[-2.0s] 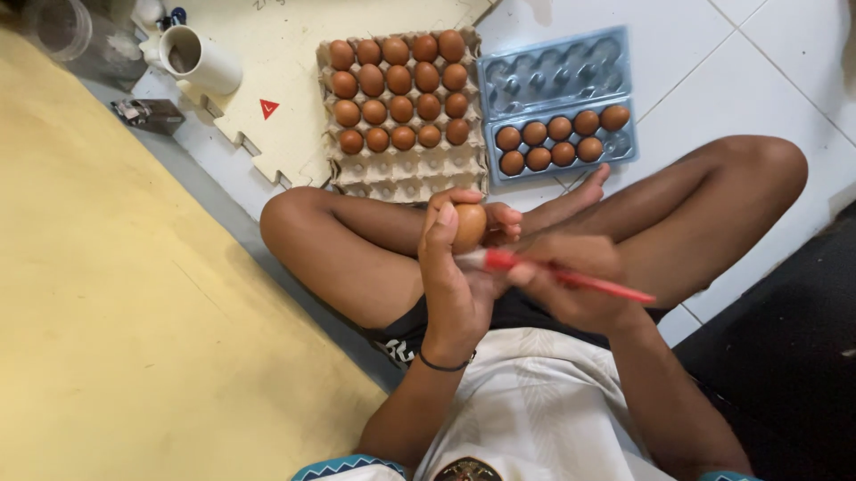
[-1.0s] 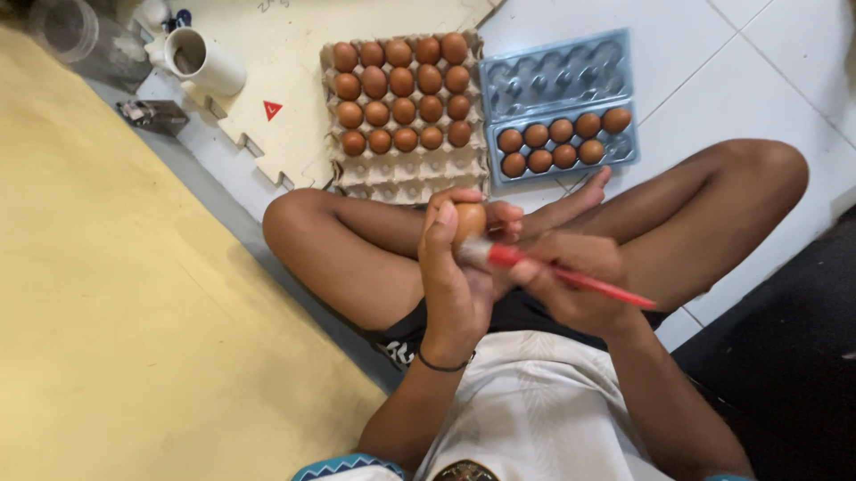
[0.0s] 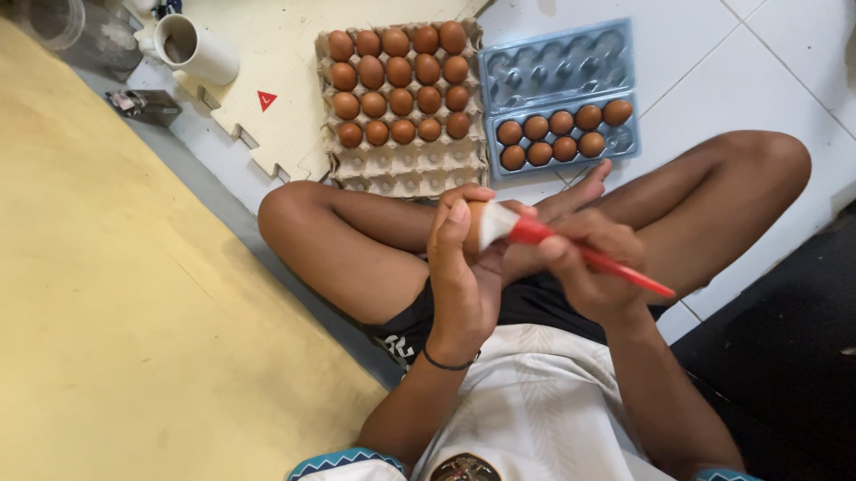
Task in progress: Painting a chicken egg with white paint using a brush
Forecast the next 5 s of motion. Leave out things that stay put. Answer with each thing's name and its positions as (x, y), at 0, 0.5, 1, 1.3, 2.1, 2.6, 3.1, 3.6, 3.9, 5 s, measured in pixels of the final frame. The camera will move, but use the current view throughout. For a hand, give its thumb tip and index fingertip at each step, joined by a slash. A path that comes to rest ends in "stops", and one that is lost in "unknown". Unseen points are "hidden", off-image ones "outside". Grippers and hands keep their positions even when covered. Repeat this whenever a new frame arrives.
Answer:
red brush with white bristles: (575, 251) (574, 261) (562, 277) (565, 263) (565, 278) (564, 275) (585, 255) (583, 254) (585, 252) (572, 266)
right hand: (547, 235)/(546, 237) (538, 248)/(541, 256) (511, 266)/(514, 270) (527, 250)/(527, 255) (521, 259)/(523, 268) (519, 261)/(523, 267) (550, 237)/(548, 240) (543, 235)/(540, 243) (549, 236)/(547, 245) (529, 253)/(534, 258)

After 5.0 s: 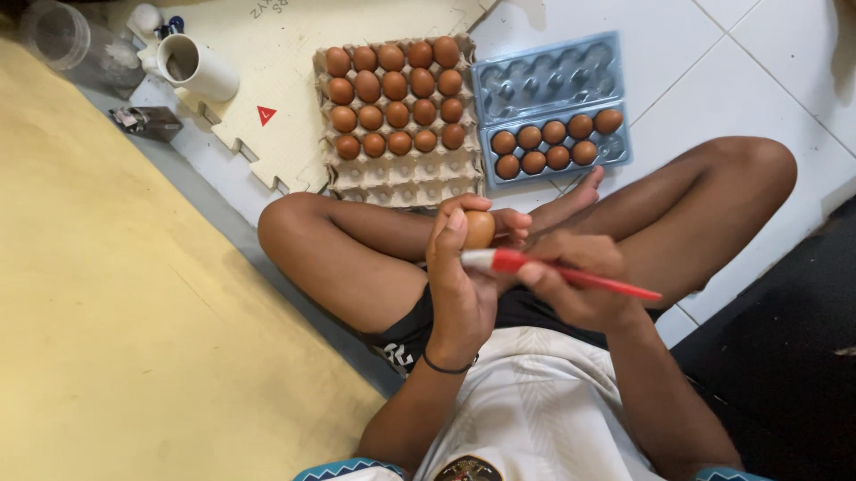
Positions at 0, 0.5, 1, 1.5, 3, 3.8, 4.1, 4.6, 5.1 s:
red brush with white bristles: (562, 274) (560, 278) (575, 256) (555, 276) (558, 277) (569, 255) (569, 257) (567, 262) (554, 272)
right hand: (520, 261)/(525, 267) (515, 263)/(519, 270) (543, 237)/(540, 245) (509, 266)/(515, 271) (513, 262)/(518, 271) (534, 236)/(527, 234) (536, 241)/(529, 225) (533, 244)/(527, 225) (515, 256)/(508, 242)

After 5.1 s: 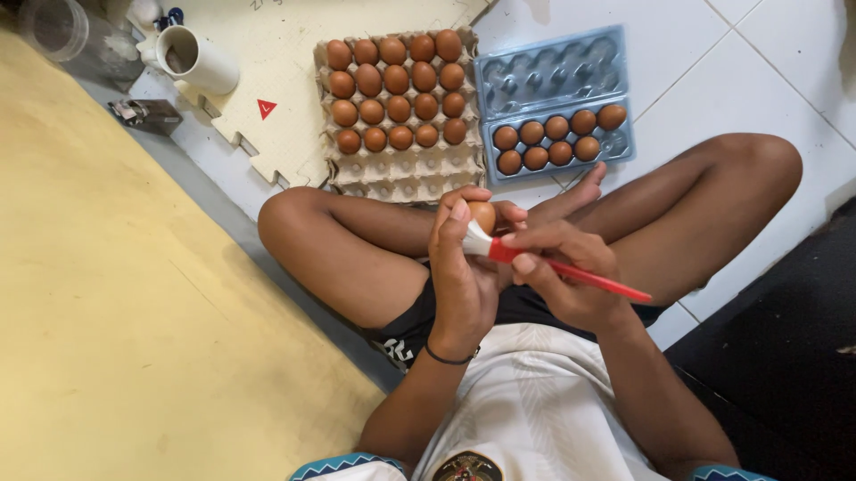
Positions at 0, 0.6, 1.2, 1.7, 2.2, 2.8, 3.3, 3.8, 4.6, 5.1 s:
red brush with white bristles: (556, 267) (559, 265) (566, 256) (560, 259) (576, 253) (553, 270) (572, 252) (551, 268) (550, 278) (559, 265)
right hand: (517, 252)/(510, 237) (521, 247)/(512, 233) (533, 243)/(519, 225) (525, 243)/(513, 231) (545, 228)/(529, 236) (498, 270)/(495, 250) (526, 242)/(521, 228) (508, 252)/(504, 238) (497, 262)/(490, 253) (514, 246)/(505, 234)

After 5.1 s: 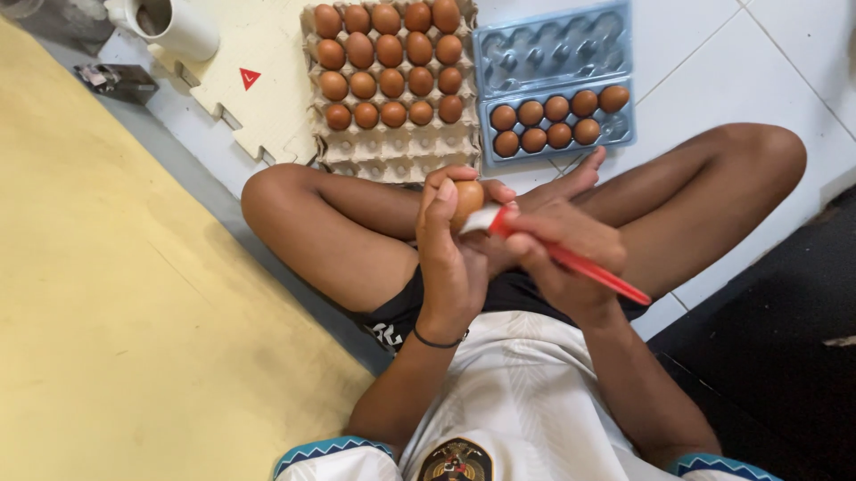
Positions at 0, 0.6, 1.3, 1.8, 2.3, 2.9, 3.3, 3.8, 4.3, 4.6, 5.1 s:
red brush with white bristles: (558, 254) (546, 258) (545, 257) (580, 218) (543, 205) (634, 104) (629, 105) (666, 77) (678, 63) (701, 50) (652, 87)
brown egg: (465, 200) (469, 201) (465, 202) (496, 207) (497, 211) (611, 127) (615, 132) stops
clear blue plastic egg carton: (558, 102) (558, 102) (558, 102) (558, 102) (558, 102) (558, 102) (558, 102) (558, 102) (566, 98) (570, 98) (560, 126)
left hand: (447, 187)/(468, 178) (452, 186)/(473, 177) (448, 185)/(469, 176) (484, 185)/(505, 187) (475, 176)/(493, 162) (506, 165)/(509, 164) (508, 100)/(509, 87) (512, 54)/(512, 20) (507, 40)/(519, 26) (532, 72)/(536, 62) (516, 147)/(506, 130)
right hand: (511, 233)/(502, 219) (491, 247)/(486, 234) (487, 248)/(482, 237) (555, 183)/(519, 186) (501, 225)/(501, 191) (605, 136)/(624, 126) (609, 129)/(629, 112) (641, 86)/(646, 98) (662, 53)/(648, 82) (686, 30)/(664, 70) (631, 96)/(638, 84)

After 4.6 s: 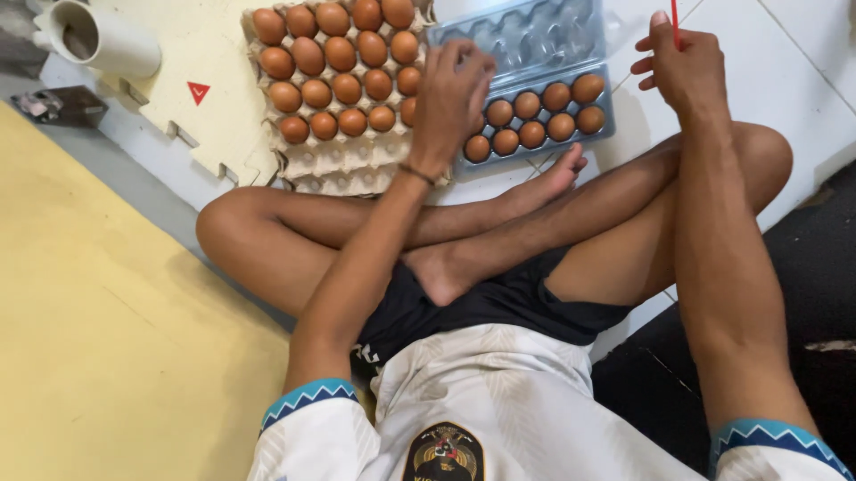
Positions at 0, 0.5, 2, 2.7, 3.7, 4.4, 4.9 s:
red brush with white bristles: (675, 33) (626, 74) (637, 75) (640, 80) (634, 91) (643, 83) (682, 9)
brown egg: (590, 119) (590, 119) (590, 119) (590, 119) (595, 137) (598, 124) (616, 30)
clear blue plastic egg carton: (528, 103) (527, 123) (532, 126) (535, 134) (532, 141) (533, 129) (538, 36)
left hand: (487, 73)/(490, 64) (480, 151)/(468, 134) (471, 126)/(444, 111) (457, 124)/(462, 121) (468, 143)/(455, 129) (470, 135)/(453, 122) (461, 46)/(443, 28)
right hand: (657, 13)/(637, 56) (602, 85)/(612, 69) (586, 112)/(617, 93) (593, 115)/(620, 98) (582, 107)/(617, 131) (594, 108)/(617, 99) (627, 21)/(656, 10)

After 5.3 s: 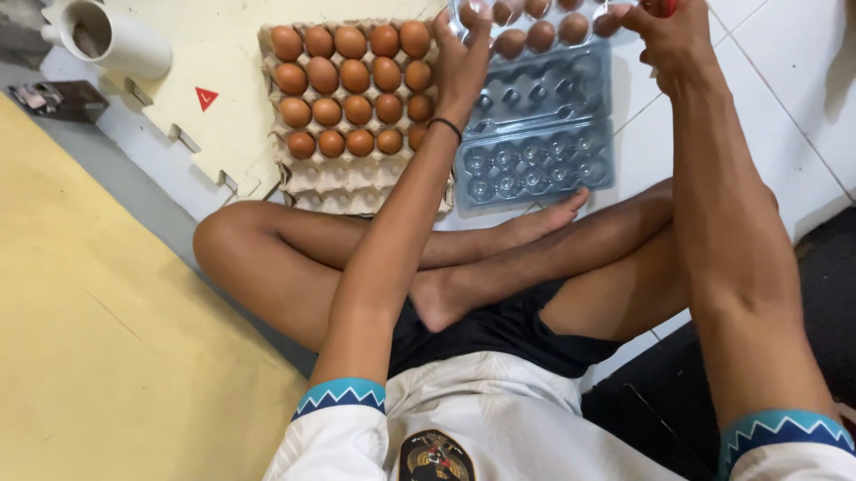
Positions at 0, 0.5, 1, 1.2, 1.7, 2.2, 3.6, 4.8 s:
red brush with white bristles: (661, 7) (643, 19) (626, 30) (619, 34) (656, 36) (588, 151) (469, 236) (437, 256)
brown egg: (607, 23) (591, 18) (581, 29) (576, 34) (576, 34) (576, 34) (576, 34) hidden
clear blue plastic egg carton: (539, 23) (534, 21) (534, 38) (517, 36) (517, 36) (517, 36) (517, 36) hidden
brown egg: (301, 144) (301, 144) (301, 144) (301, 144) (301, 144) (293, 138) (345, 182) (406, 200)
left hand: (483, 11)/(450, 8) (485, 23)/(469, 5) (481, 60)/(474, 29) (489, 79)/(489, 50) (339, 165)/(319, 138) (334, 159)/(321, 138) (324, 179)/(340, 171) (391, 194)/(412, 186)
right hand: (619, 12)/(642, 0) (601, 9)/outside (573, 16)/(588, 20) (572, 18)/(585, 28) (650, 18)/(635, 35) (592, 130)/(556, 141) (460, 235)/(449, 222) (438, 255)/(439, 249)

